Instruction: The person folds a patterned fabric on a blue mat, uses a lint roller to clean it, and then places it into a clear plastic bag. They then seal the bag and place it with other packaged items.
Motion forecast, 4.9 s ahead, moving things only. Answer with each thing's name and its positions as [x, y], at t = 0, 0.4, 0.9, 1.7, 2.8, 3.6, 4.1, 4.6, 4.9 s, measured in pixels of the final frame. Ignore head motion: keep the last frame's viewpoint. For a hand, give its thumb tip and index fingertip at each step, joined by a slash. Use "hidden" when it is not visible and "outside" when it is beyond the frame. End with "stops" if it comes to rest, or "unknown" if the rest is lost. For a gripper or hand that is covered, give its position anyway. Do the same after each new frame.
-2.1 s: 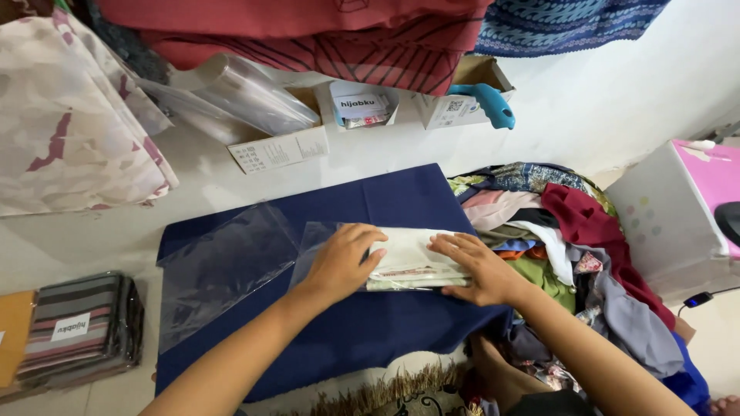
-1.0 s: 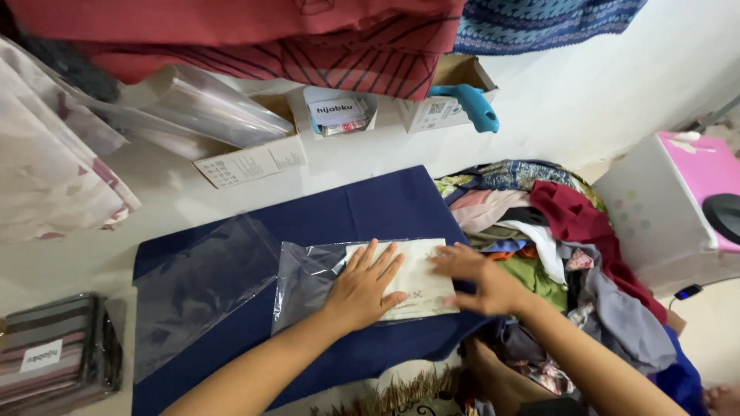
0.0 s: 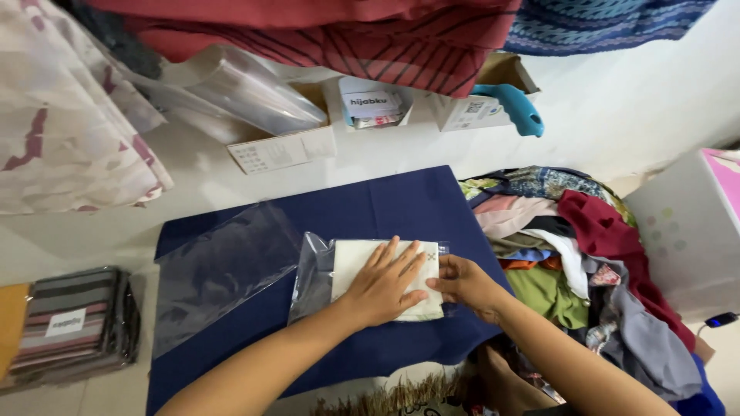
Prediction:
folded cream patterned fabric: [386, 280] [354, 280] [352, 282] [351, 282] [350, 271] [354, 284] [357, 287] [357, 292] [362, 290]
white hijabku label card: [369, 102] [369, 102] [369, 102] [369, 102] [369, 102] [369, 102] [369, 102] [364, 97] [384, 95]
left hand: [427, 293]/[424, 254] [428, 294]/[425, 252] [396, 258]/[389, 233] [369, 290]/[360, 249] [320, 252]/[319, 240] [368, 289]/[357, 253] [368, 297]/[350, 253] [335, 261]/[321, 225] [298, 265]/[289, 231]
right hand: [431, 284]/[431, 267] [422, 287]/[407, 271] [444, 247]/[426, 259] [429, 300]/[435, 271] [433, 223]/[432, 220] [378, 296]/[380, 250] [379, 305]/[386, 254] [370, 113]/[358, 92] [378, 113]/[375, 103]

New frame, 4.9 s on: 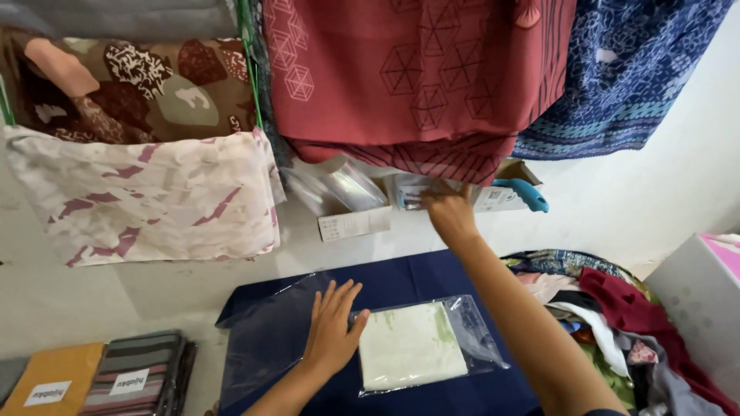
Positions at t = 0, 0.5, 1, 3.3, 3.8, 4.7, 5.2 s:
white hijabku label card: [425, 191] [466, 229] [428, 336] [485, 310] [494, 307] [480, 284] [481, 319]
left hand: [367, 314]/[359, 287] [372, 320]/[376, 321] [414, 346]/[410, 346] unknown
right hand: [428, 202]/[426, 195] [439, 241]/[435, 240] [434, 348]/[428, 320] [492, 312]/[492, 304] [498, 308]/[499, 301] [490, 286]/[491, 287] [491, 319]/[490, 317]

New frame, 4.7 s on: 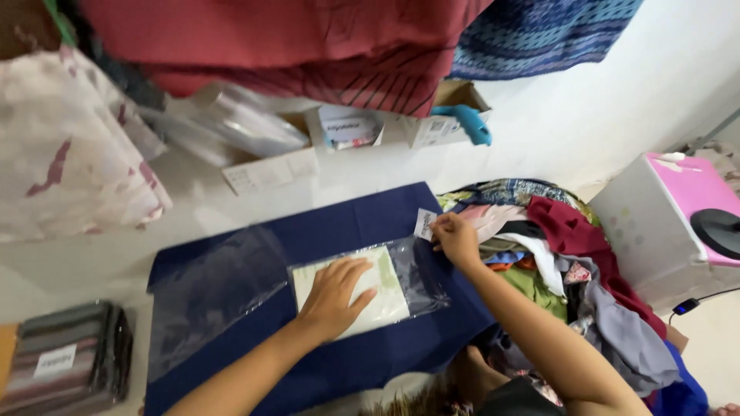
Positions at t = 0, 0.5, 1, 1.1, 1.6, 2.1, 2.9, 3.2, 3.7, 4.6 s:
white hijabku label card: [425, 224] [426, 260] [425, 248] [421, 257] [409, 257] [398, 270] [360, 280] [356, 281] [351, 290] [350, 294]
left hand: [372, 292]/[369, 266] [369, 304]/[359, 267] [368, 304]/[360, 268] [368, 304]/[360, 267] [368, 304]/[361, 268] [366, 305]/[359, 269] [366, 305]/[359, 268] [365, 303]/[354, 262] [367, 304]/[355, 260] [369, 304]/[363, 267]
right hand: [434, 226]/[435, 227] [434, 261]/[434, 258] [434, 252]/[433, 250] [429, 257]/[429, 258] [416, 259]/[420, 260] [408, 270]/[411, 267] [382, 280]/[373, 277] [380, 266]/[370, 270] [372, 260]/[367, 275] [427, 279]/[428, 254]

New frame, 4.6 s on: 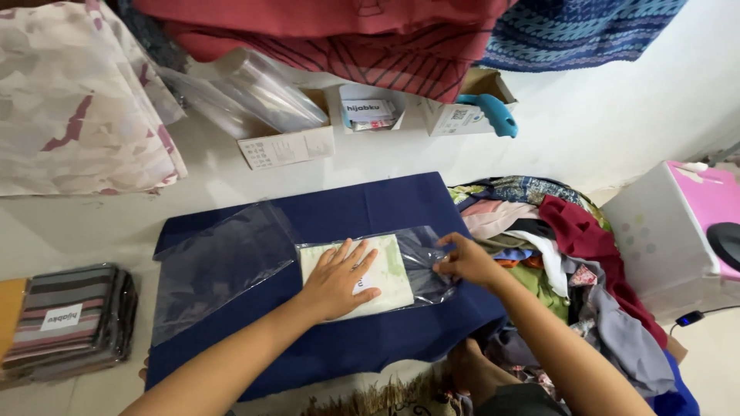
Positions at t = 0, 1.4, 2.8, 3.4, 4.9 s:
folded cream patterned fabric: [356, 277] [374, 273] [375, 263] [375, 264] [369, 268]
white hijabku label card: [358, 280] [376, 278] hidden hidden hidden
left hand: [377, 291]/[373, 254] [352, 212]/[345, 212] [344, 307]/[342, 311] [342, 284]/[333, 261] [380, 266]/[368, 227]
right hand: [436, 270]/[438, 245] [419, 212]/[419, 205] [416, 295]/[422, 301] [414, 291]/[422, 303] [362, 269]/[376, 235]

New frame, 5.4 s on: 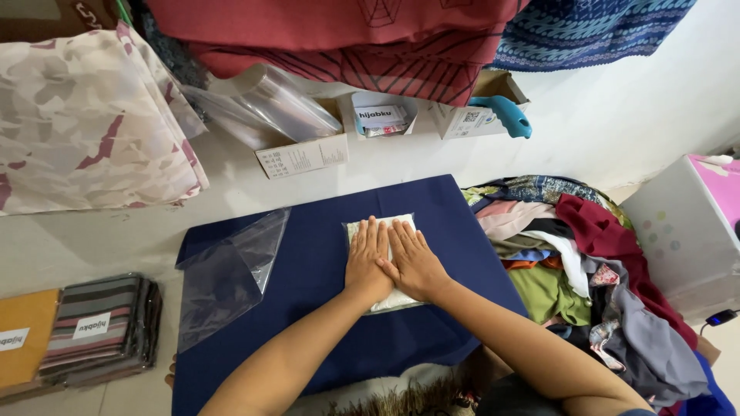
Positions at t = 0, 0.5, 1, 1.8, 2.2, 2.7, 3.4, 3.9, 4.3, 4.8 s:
folded cream patterned fabric: [384, 263] [383, 263] [383, 262] [383, 263] [383, 263] [386, 264] [393, 261] [382, 257] [388, 256] [389, 280]
clear plastic bag: [384, 263] [383, 263] [383, 262] [383, 263] [383, 263] [386, 264] [393, 261] [382, 257] [388, 256] [389, 280]
left hand: [394, 262]/[382, 224] [393, 261]/[381, 224] [394, 261]/[381, 224] [393, 262]/[381, 225] [394, 262]/[381, 226] [393, 261]/[382, 226] [379, 324]/[385, 290] [374, 295]/[372, 282] [363, 274]/[361, 257] [356, 251]/[335, 231]

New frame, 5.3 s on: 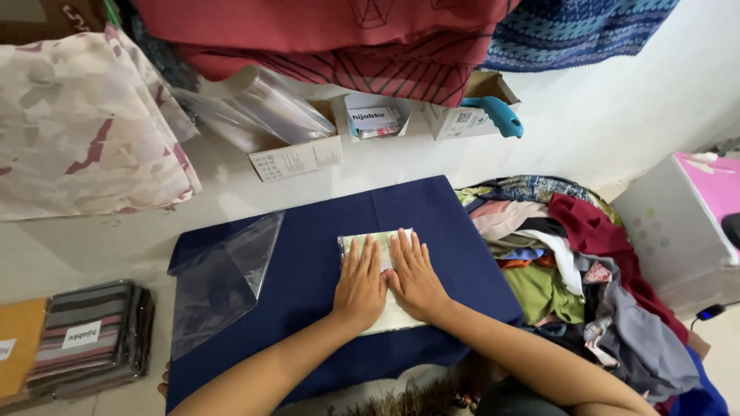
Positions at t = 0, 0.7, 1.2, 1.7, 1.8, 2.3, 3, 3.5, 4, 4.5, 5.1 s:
folded cream patterned fabric: [380, 281] [382, 282] [382, 286] [390, 287] [391, 283] [390, 297] [307, 288] [2, 307] [78, 318] [70, 318] [82, 318]
clear plastic bag: [380, 281] [382, 282] [382, 286] [390, 287] [391, 283] [390, 297] [307, 288] [2, 307] [78, 318] [70, 318] [82, 318]
white hijabku label card: [384, 265] [383, 264] [383, 269] [384, 280] [386, 276] [391, 290] [308, 289] outside [79, 317] [70, 318] [83, 316]
left hand: [384, 274]/[374, 243] [382, 274]/[371, 244] [383, 278]/[372, 249] [378, 267]/[372, 246] [374, 253]/[369, 234] [382, 265]/[367, 262] [279, 274]/[283, 263] outside [65, 341]/[77, 344] [59, 349]/[61, 348] [62, 357]/[67, 362]
right hand: [390, 272]/[392, 238] [386, 273]/[388, 244] [385, 277]/[387, 248] [387, 277]/[390, 246] [386, 279]/[389, 244] [389, 295]/[396, 237] [402, 279]/[397, 242] [406, 273]/[401, 242] [413, 271]/[404, 245] [406, 271]/[398, 245] [407, 274]/[400, 246]

